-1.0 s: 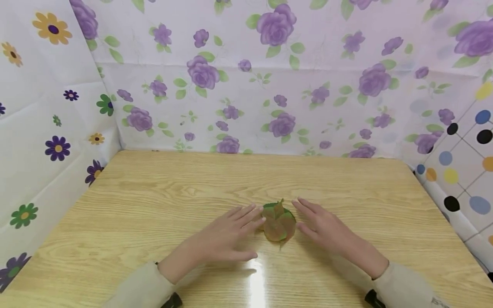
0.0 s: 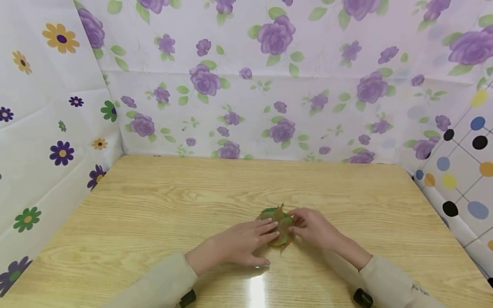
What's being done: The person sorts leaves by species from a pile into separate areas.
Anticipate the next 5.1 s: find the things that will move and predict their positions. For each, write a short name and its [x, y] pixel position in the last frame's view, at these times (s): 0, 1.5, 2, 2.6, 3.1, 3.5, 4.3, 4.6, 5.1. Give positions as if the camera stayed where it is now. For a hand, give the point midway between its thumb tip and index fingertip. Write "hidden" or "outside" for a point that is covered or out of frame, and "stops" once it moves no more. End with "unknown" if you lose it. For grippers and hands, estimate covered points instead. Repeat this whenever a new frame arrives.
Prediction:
orange-brown leaf: [287, 232] [289, 231] [291, 221] [309, 200] [330, 202] [344, 203] [367, 208] [373, 209] [372, 208]
right hand: [285, 220] [285, 218] [291, 209] [309, 190] [329, 189] [341, 191] [363, 198] [368, 200] [367, 199]

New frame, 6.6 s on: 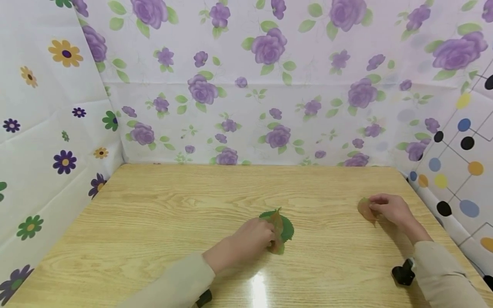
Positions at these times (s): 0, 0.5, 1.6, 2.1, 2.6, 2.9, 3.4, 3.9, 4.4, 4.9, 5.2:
orange-brown leaf: [277, 242] [275, 243] [269, 228] [293, 207] [325, 202] [333, 205] [343, 205] stops
left hand: [271, 242] [270, 240] [267, 219] [283, 204] [313, 202] [322, 202] [332, 201] stops

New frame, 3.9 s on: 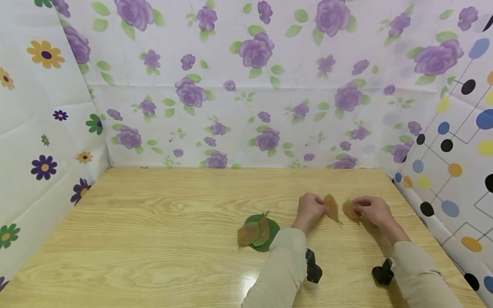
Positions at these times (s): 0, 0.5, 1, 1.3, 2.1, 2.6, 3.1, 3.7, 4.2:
left hand: [320, 207] [319, 205] [320, 205] [321, 204] [332, 203] [317, 214] [259, 223] [248, 241] [245, 247]
right hand: [349, 204] [348, 203] [348, 203] [348, 203] [348, 200] [349, 201] [350, 200] [326, 193] [282, 210]

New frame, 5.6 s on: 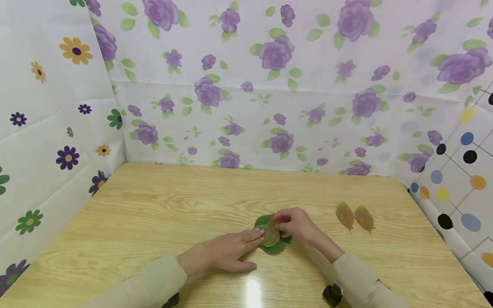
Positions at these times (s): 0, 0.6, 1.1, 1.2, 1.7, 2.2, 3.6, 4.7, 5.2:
orange-brown leaf: [271, 233] [273, 231] [277, 223] [278, 219] [301, 208] [322, 209] [329, 213] hidden [328, 213]
right hand: [270, 222] [275, 219] [277, 210] [278, 208] [300, 196] [319, 197] [326, 204] unknown

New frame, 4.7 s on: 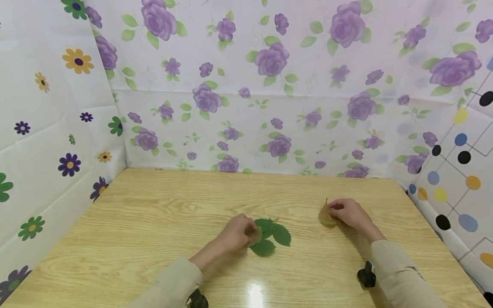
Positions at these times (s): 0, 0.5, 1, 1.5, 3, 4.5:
orange-brown leaf: [254, 235] [253, 237] [259, 230] [274, 210] [311, 210] [310, 210]
left hand: [247, 233] [249, 227] [252, 218] [267, 202] [300, 203] [294, 198]

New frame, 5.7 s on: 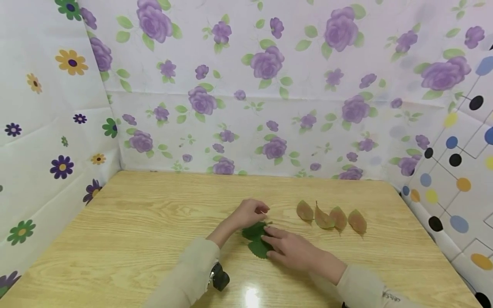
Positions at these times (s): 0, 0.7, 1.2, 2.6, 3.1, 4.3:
green serrated leaf: [255, 229] [257, 228] [256, 228] [228, 213] [205, 213] [195, 215]
left hand: [264, 211] [253, 222] [252, 225] [223, 208] [201, 209] [190, 212]

